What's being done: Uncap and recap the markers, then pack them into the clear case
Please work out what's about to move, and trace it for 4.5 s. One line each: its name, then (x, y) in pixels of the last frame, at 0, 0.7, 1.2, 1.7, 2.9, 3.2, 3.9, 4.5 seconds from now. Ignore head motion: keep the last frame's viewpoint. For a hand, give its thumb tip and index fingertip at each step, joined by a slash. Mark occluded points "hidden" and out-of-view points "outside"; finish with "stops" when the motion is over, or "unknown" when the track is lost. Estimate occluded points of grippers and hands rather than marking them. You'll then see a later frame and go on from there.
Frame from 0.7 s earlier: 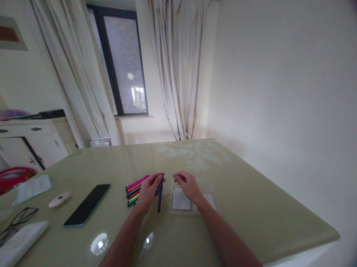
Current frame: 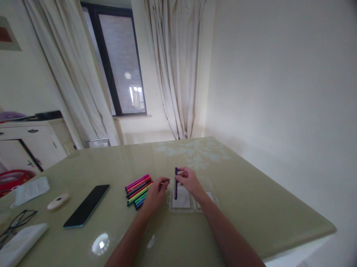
dark purple marker: (176, 183) (173, 195) stops
dark blue marker: (142, 202) (142, 202) (142, 202) (155, 188) (169, 197) (170, 198) (175, 193) (176, 196)
left hand: (169, 182)/(170, 180) (170, 186)/(174, 184) (175, 192)/(177, 191) (160, 187)/(159, 187) (167, 177)/(163, 180) (168, 177)/(164, 181) (171, 190)/(174, 189) (174, 193)/(175, 189)
right hand: (175, 177)/(175, 172) (174, 187)/(174, 180) (176, 189)/(175, 186) (180, 184)/(180, 182) (165, 188)/(165, 189) (165, 189)/(163, 191) (174, 186)/(173, 189) (175, 189)/(176, 190)

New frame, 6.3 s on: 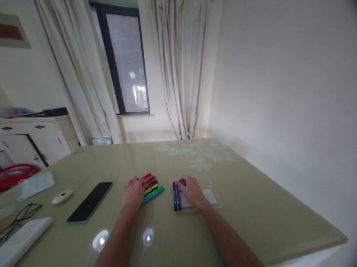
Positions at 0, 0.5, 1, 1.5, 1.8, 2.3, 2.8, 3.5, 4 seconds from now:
black marker: (151, 182) (169, 193) (165, 209) (166, 208) (174, 197) (187, 190) (184, 196) stops
left hand: (145, 184)/(145, 185) (165, 181)/(167, 184) (166, 195)/(165, 195) (169, 190)/(169, 190) (168, 179)/(166, 179) (179, 194)/(180, 186) (177, 195)/(182, 190) stops
right hand: (177, 183)/(178, 186) (170, 182)/(169, 184) (176, 178)/(174, 179) (177, 177)/(175, 178) (169, 184)/(170, 184) (183, 184)/(184, 181) (181, 190)/(181, 189) stops

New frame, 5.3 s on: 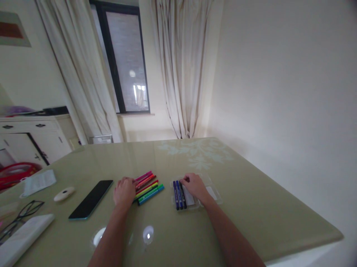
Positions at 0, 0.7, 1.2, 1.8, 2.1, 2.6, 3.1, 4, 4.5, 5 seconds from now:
magenta marker: (143, 178) (180, 172) (178, 176) (187, 191) (186, 194) stops
brown marker: (146, 182) (146, 182) (146, 182) (146, 182) (146, 182) (146, 182) (149, 181) (187, 175) (194, 177) (195, 180)
left hand: (135, 181)/(136, 184) (176, 180)/(174, 180) (176, 182)/(173, 180) (179, 193)/(184, 187) (179, 193)/(186, 188) (161, 181)/(165, 180) (143, 182)/(143, 185) (181, 186)/(181, 184) (182, 187)/(182, 183) (185, 192)/(187, 185)
right hand: (181, 180)/(183, 182) (177, 172)/(176, 173) (179, 170)/(176, 170) (183, 185)/(184, 188) (185, 186)/(184, 189) (186, 183)/(187, 187) (182, 180)/(183, 183) (185, 176)/(183, 177) (186, 175)/(183, 174) (189, 174)/(187, 175)

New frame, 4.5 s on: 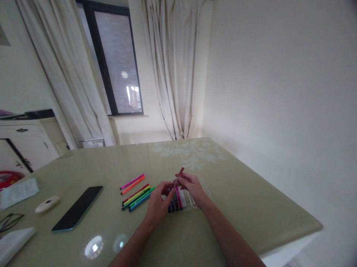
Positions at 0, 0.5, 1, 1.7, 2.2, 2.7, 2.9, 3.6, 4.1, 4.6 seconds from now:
brown marker: (177, 180) (181, 182) (181, 195) stops
left hand: (174, 189)/(175, 185) (178, 194)/(179, 187) (177, 199)/(181, 193) (176, 198)/(184, 192) (176, 199)/(185, 195) (175, 199)/(185, 193) (175, 199)/(184, 193) (177, 202)/(186, 193) stops
right hand: (178, 177)/(175, 176) (182, 176)/(180, 177) (184, 183)/(180, 186) (180, 185)/(179, 185) (182, 184)/(180, 185) (183, 184)/(181, 184) (183, 184)/(181, 186) stops

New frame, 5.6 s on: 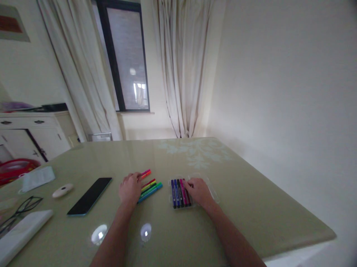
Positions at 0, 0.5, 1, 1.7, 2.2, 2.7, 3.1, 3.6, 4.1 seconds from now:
dark green marker: (148, 188) (148, 188) (150, 187) (155, 180) (181, 188) (196, 186) (193, 186) (190, 190) (188, 189)
left hand: (141, 176)/(142, 175) (147, 181)/(146, 181) (145, 179)/(145, 181) (155, 180)/(153, 183) (177, 179)/(175, 179) (191, 206)/(193, 192) (191, 208)/(195, 195) (190, 209)/(192, 205) (189, 204)/(191, 200)
right hand: (184, 181)/(187, 191) (184, 180)/(188, 192) (183, 181)/(187, 190) (183, 180)/(187, 189) (178, 182)/(178, 186) (191, 181)/(192, 181) (188, 182)/(190, 185) (188, 186)/(190, 185) (187, 186)/(188, 186)

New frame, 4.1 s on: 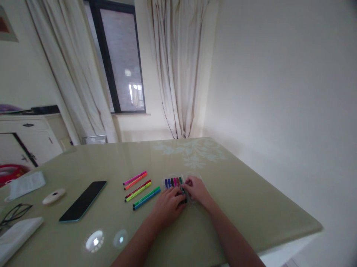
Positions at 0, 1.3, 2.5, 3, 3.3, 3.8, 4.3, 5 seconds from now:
dark green marker: (183, 189) (178, 183) stops
light blue marker: (147, 200) (172, 188) (174, 192) (187, 182) (184, 188) stops
bright green marker: (146, 197) (146, 197) (146, 197) (146, 197) (146, 197) (146, 197) (152, 186) (168, 189)
left hand: (185, 205)/(187, 201) (168, 179)/(168, 175) (173, 181)/(170, 183) (176, 189)/(176, 186) (180, 203)/(184, 194) (182, 202)/(187, 197) (150, 188)/(152, 188) (169, 180)/(168, 178)
right hand: (183, 186)/(184, 187) (174, 184)/(174, 190) (173, 190)/(172, 189) (184, 178)/(186, 179) (181, 184)/(183, 186) (182, 186)/(183, 187) (182, 180)/(183, 184) (173, 184)/(173, 191)

